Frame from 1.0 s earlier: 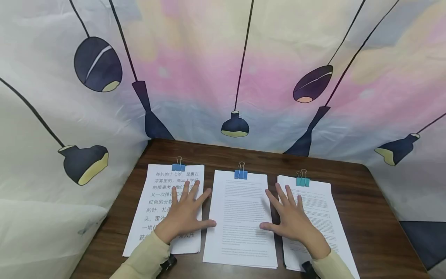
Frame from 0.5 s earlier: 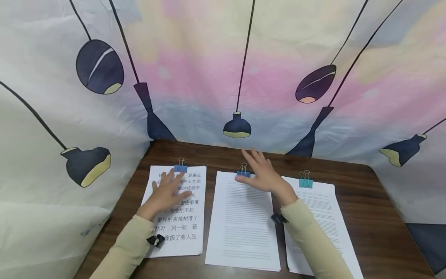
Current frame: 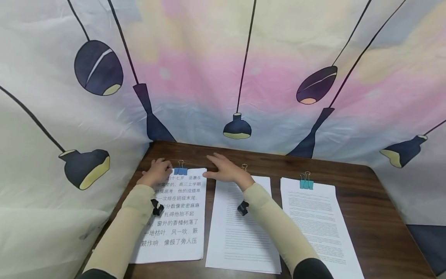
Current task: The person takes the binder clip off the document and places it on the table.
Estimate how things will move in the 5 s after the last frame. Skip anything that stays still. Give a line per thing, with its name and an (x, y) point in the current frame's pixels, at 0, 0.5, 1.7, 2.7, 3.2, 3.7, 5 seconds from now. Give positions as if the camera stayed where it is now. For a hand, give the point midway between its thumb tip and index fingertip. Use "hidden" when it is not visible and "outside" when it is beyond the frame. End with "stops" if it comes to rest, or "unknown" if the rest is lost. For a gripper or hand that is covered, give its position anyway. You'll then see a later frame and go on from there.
blue binder clip: (180, 170) (185, 175) (184, 174) (183, 166) (190, 159) stops
left hand: (166, 171) (169, 175) (168, 174) (167, 174) (166, 174) (171, 165) (232, 175)
right hand: (200, 165) (181, 165) (173, 165) (173, 159) (182, 151) (236, 163) (236, 166)

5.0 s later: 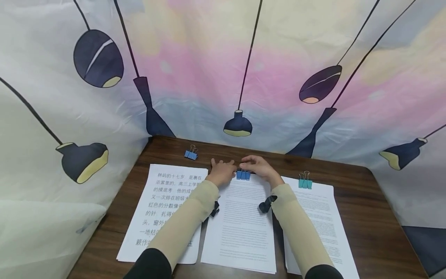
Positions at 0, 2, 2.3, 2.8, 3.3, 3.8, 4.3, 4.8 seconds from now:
blue binder clip: (243, 174) (250, 160) stops
left hand: (231, 172) (242, 168) (275, 178) (286, 184) (287, 190) stops
right hand: (236, 163) (300, 170) (303, 178) (300, 175) (298, 178) (298, 175) (301, 174) (307, 167)

